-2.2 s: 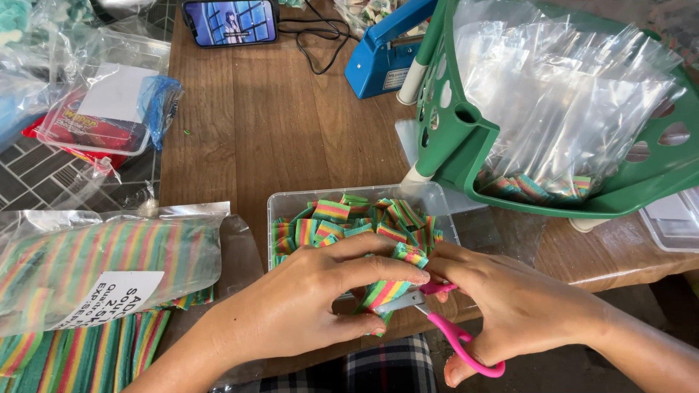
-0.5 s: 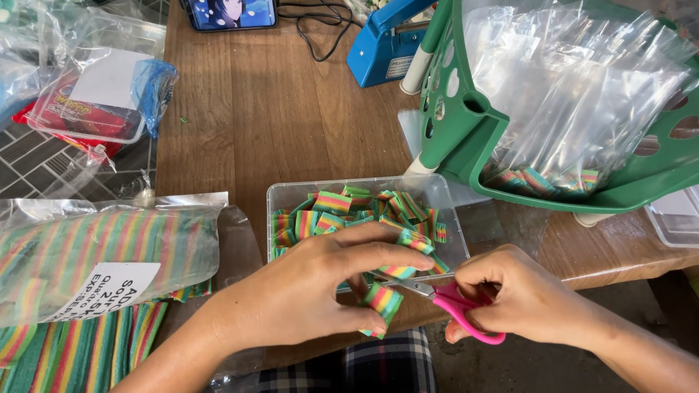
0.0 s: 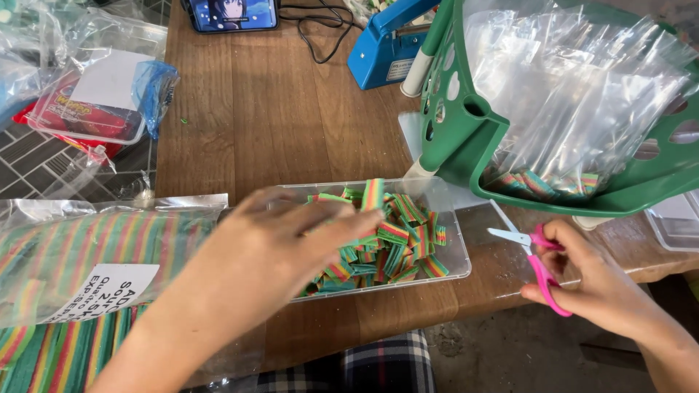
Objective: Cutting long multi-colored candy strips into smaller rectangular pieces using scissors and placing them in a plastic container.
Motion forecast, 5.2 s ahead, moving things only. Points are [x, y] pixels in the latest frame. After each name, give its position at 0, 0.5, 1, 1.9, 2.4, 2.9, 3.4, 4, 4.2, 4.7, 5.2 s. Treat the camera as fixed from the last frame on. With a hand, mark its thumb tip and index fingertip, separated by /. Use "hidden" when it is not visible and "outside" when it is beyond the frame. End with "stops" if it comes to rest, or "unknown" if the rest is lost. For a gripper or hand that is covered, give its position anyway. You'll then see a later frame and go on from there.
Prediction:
pink-handled scissors: [535, 253] [495, 259] [489, 256] stops
stack of rainbow candy strips: hidden hidden hidden [80, 341] [140, 318] [170, 315] [169, 316] [180, 326] [263, 315] [313, 334] [315, 325]
bunch of rainbow candy strips: hidden hidden hidden [84, 352] [148, 347] [185, 330] [158, 347] [132, 359] stops
left hand: [324, 258]/[366, 218] [24, 335]/[28, 285] [133, 359]/[99, 337] [76, 364]/[52, 371] [136, 346]/[103, 375] [174, 330]/[160, 331] [170, 337]/[147, 309] [197, 351]/[189, 344] [284, 341]/[269, 316] [300, 329]/[315, 326] [305, 313]/[325, 296]
right hand: [523, 291]/[543, 266] [514, 251]/[513, 233] [407, 215]/[384, 210] [418, 297]/[402, 278] [410, 305]/[397, 290] [248, 358]/[228, 331] [216, 340]/[213, 295] [223, 349]/[216, 321] [271, 335]/[281, 287] [318, 316]/[319, 293] [318, 308]/[318, 301]

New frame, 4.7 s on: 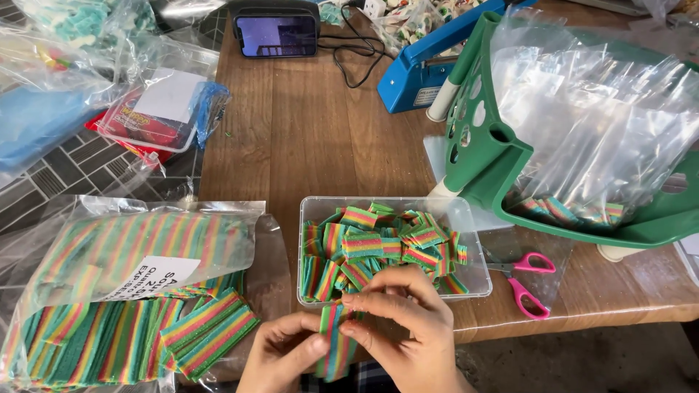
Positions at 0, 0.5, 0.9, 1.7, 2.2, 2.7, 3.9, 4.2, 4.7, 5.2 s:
stack of rainbow candy strips: [335, 340] [338, 330] [334, 333] [331, 337] [338, 341] [263, 302] [354, 369] [357, 368] [363, 361] [363, 336]
left hand: [322, 334]/[336, 335] [328, 319]/[347, 305] [321, 305]/[347, 307] [333, 320]/[347, 328] [343, 328]/[353, 324] [262, 291]/[277, 286] [364, 377]/[369, 355] [358, 379]/[372, 351] [363, 366]/[373, 346] [365, 331]/[364, 309]
right hand: [343, 321]/[346, 299] [344, 313]/[344, 307] [355, 341]/[352, 343] [346, 357]/[340, 359] [357, 356]/[359, 364] outside/[434, 391] [374, 355]/[388, 350] [376, 363]/[380, 330] [382, 359]/[387, 347] [369, 347]/[382, 336]

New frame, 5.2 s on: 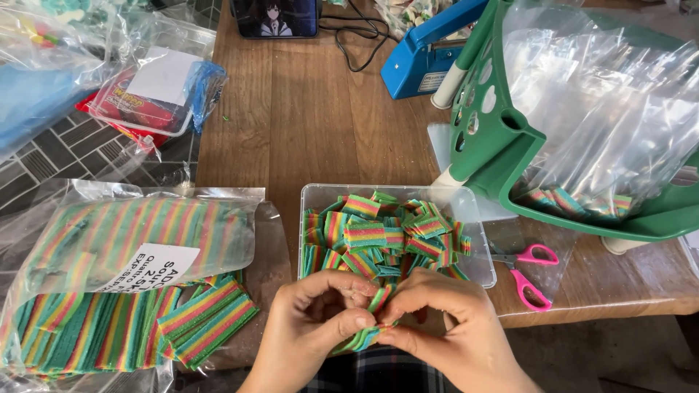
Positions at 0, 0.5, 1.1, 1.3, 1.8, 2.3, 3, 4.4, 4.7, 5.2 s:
stack of rainbow candy strips: [367, 325] [381, 335] [381, 340] [378, 342] [371, 355] [373, 359] [372, 363] [366, 351] [366, 354] [363, 356]
left hand: [369, 320]/[367, 298] [372, 333]/[374, 330] [370, 337]/[377, 334] [378, 355]/[379, 337] [380, 352]/[376, 344] [157, 327]/[158, 313] [203, 320]/[185, 293] [352, 359]/[355, 346] [351, 359]/[357, 347] [351, 352]/[350, 350]
right hand: [373, 336]/[387, 326] [388, 343]/[397, 330] [382, 346]/[397, 336] [382, 342]/[394, 335] [385, 349]/[384, 340] [390, 360]/[398, 355] [386, 361]/[394, 359] [374, 352]/[378, 338] [374, 355]/[377, 337] [367, 363]/[373, 350]

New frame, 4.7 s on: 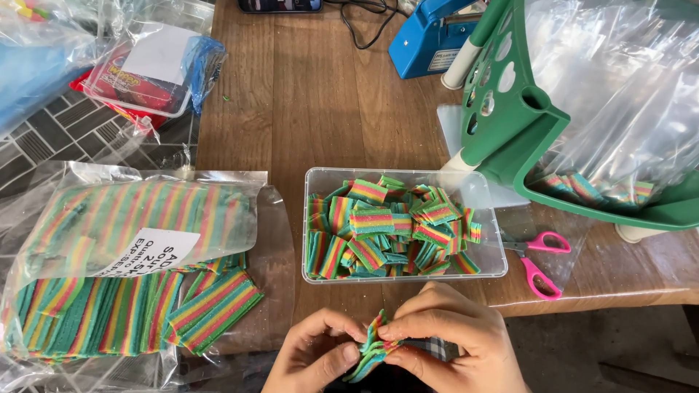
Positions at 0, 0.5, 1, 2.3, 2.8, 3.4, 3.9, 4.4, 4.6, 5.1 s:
stack of rainbow candy strips: [372, 347] [369, 349] [370, 349] [349, 350] [358, 363] [384, 355] [387, 354] [390, 359] stops
left hand: [357, 352]/[362, 339] [356, 343]/[355, 340] [358, 355]/[354, 344] [298, 303]/[309, 296] [333, 312]/[340, 309] [373, 344]/[375, 337] [372, 347]/[376, 342] [374, 355]/[381, 350] [370, 379]/[381, 352] [371, 360]/[382, 342]
right hand: [381, 350]/[384, 332] [374, 359]/[380, 345] [372, 345]/[369, 329] unknown

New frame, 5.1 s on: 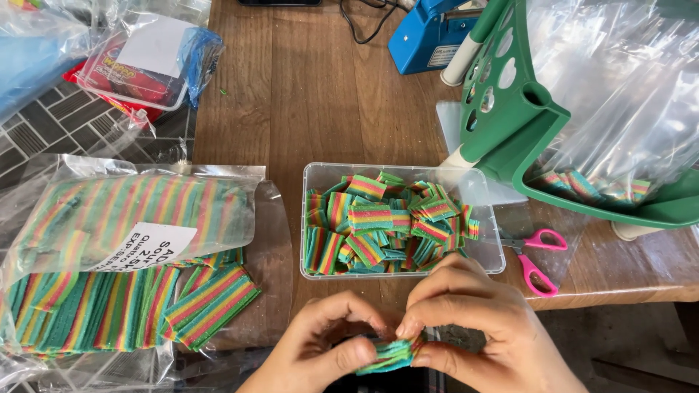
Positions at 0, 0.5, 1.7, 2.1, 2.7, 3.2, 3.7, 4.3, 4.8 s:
pink-handled scissors: [529, 254] [529, 254] [536, 271] [574, 292] [476, 314] [474, 311] [476, 310] [476, 307] [470, 307]
stack of rainbow candy strips: [390, 355] [401, 318] [368, 272] [370, 249] [416, 265] [423, 273] [426, 270] [424, 276] [431, 294]
left hand: [373, 355]/[383, 337] [404, 343]/[396, 297] [374, 306]/[391, 261] [368, 281]/[393, 234] [402, 308]/[456, 265] [413, 306]/[462, 267] [415, 305]/[464, 263] [407, 306]/[459, 271] [418, 319]/[477, 284]
right hand: [411, 354]/[403, 335] [423, 318]/[421, 303] [547, 290]/[549, 260] [591, 306]/[585, 283] [484, 387]/[462, 311] [475, 377]/[459, 308] [477, 376]/[471, 309] [461, 350]/[529, 316] [462, 342]/[500, 336]

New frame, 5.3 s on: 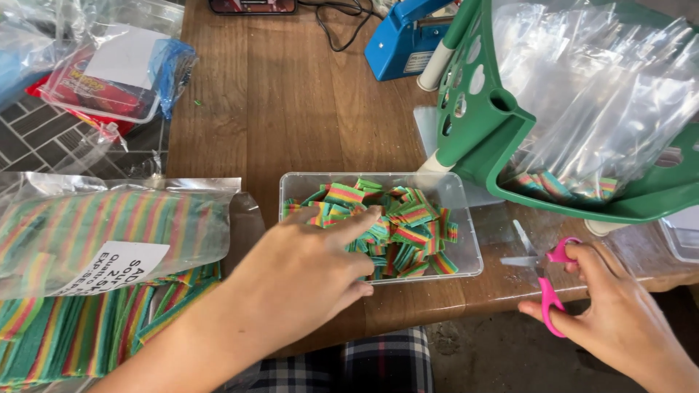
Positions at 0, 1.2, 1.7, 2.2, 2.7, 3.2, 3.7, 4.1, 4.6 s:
pink-handled scissors: [545, 273] [518, 245] stops
stack of rainbow candy strips: [374, 246] [374, 260] [374, 260] [374, 260] [374, 260] [374, 260] [374, 260] hidden hidden
bunch of rainbow candy strips: [180, 309] [180, 309] [180, 309] [180, 309] [173, 317] [209, 323] [289, 312] [307, 319] [316, 328]
left hand: [367, 288]/[353, 282] [325, 348]/[316, 356] unknown
right hand: [530, 311]/[555, 259] [404, 264]/[402, 234] [293, 356]/[302, 346] unknown

